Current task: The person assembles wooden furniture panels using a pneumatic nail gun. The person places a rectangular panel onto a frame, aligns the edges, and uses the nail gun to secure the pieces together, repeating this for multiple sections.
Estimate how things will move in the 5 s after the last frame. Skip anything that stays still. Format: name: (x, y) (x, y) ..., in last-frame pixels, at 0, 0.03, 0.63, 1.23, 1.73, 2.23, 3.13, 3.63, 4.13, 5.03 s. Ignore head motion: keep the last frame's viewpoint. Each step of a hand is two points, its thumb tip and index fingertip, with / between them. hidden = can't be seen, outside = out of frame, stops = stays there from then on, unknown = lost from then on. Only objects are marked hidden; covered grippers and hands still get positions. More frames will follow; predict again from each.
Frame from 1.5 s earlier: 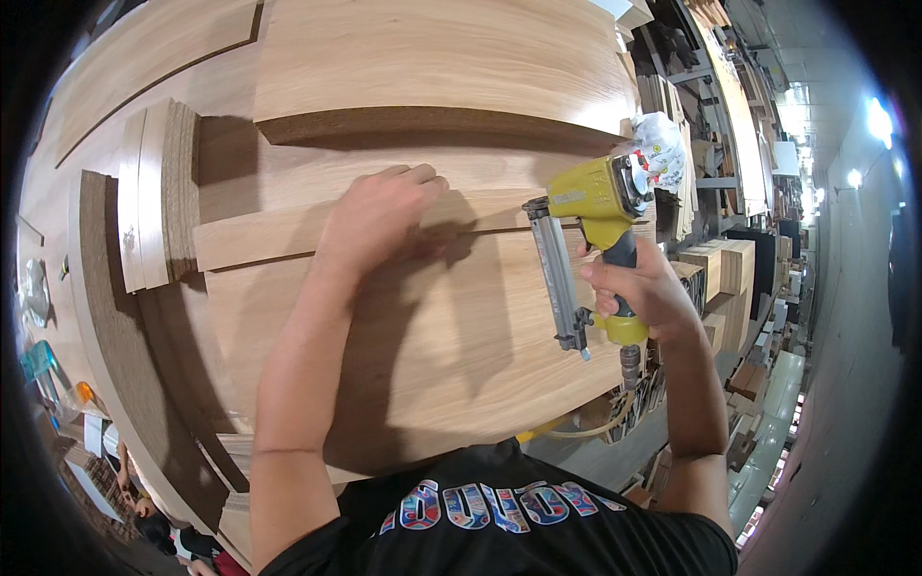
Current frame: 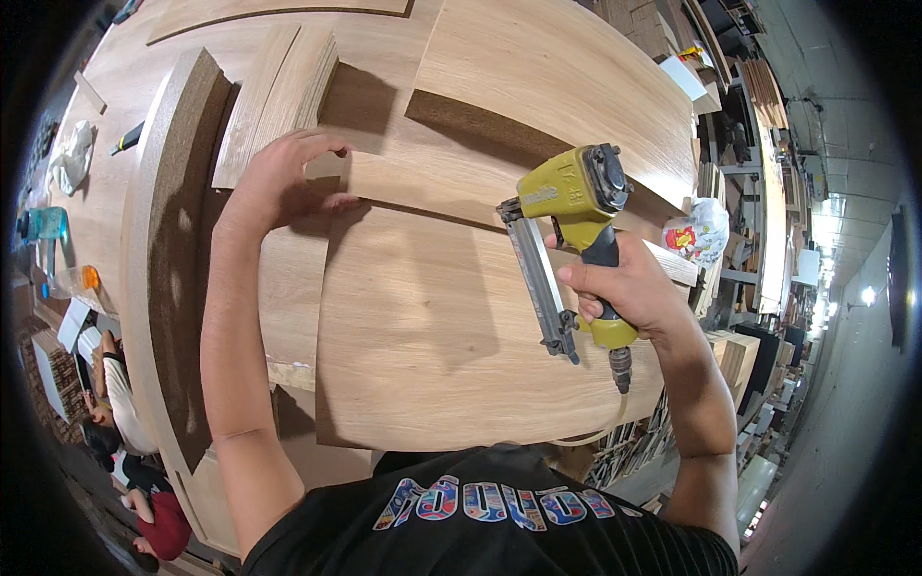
yellow-green pneumatic nail gun: (576, 223) (576, 223) (526, 196) (471, 168) (460, 161) (536, 231) (692, 388) (677, 390) (637, 406) (566, 425)
short light wooden strip: (284, 95) (284, 95) (284, 95) (284, 95) (284, 95) (284, 95) (214, 248) (251, 333) (261, 314) (360, 302)
left hand: (344, 194)/(341, 145) (344, 194)/(342, 145) (361, 200)/(361, 146) (369, 205)/(363, 151) (374, 197)/(372, 146) (324, 153)/(289, 115) (226, 291)/(199, 288) (272, 378)/(243, 373) (264, 344)/(252, 338) (380, 314)/(327, 248)
right hand: (560, 276)/(548, 249) (560, 276)/(548, 249) (520, 261)/(509, 236) (473, 243)/(467, 215) (465, 235)/(464, 213) (536, 299)/(560, 288) (678, 410)/(682, 400) (659, 417)/(661, 407) (615, 434)/(619, 427) (530, 461)/(537, 444)

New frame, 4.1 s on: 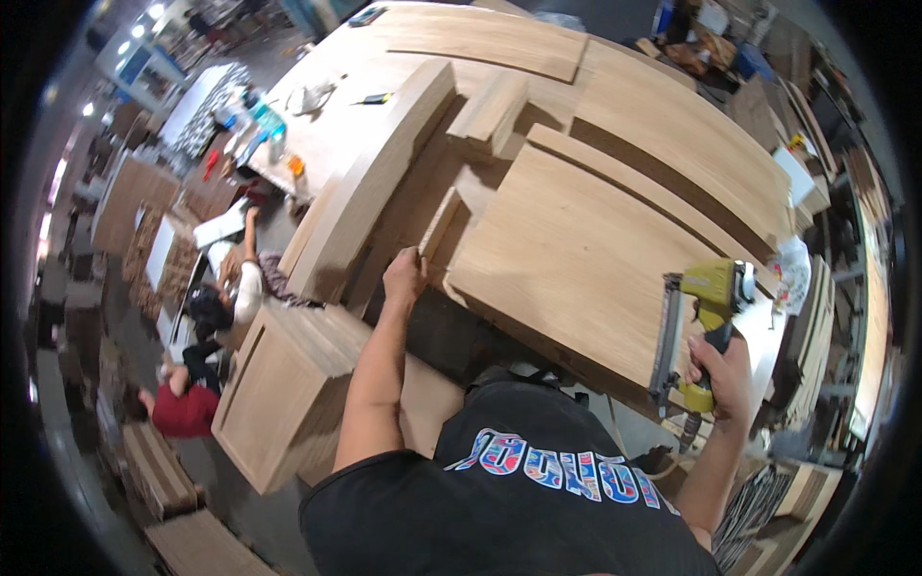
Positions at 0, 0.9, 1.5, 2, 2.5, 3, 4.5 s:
yellow-green pneumatic nail gun: (710, 310) (645, 256) (619, 188) (587, 147) (572, 144) (561, 167) (530, 250)
short light wooden strip: (436, 233) (525, 213) (527, 202) (530, 196) (530, 203) (531, 205) (515, 216)
left hand: (426, 257)/(417, 252) (533, 229)/(511, 183) (533, 228)/(514, 184) (534, 227)/(516, 183) (534, 227)/(517, 182) (534, 228)/(517, 182) (499, 287)/(475, 259)
right hand: (693, 340)/(697, 344) (617, 286)/(625, 285) (601, 216)/(613, 222) (576, 170)/(584, 183) (562, 167)/(565, 170) (554, 196)/(563, 201) (515, 281)/(528, 279)

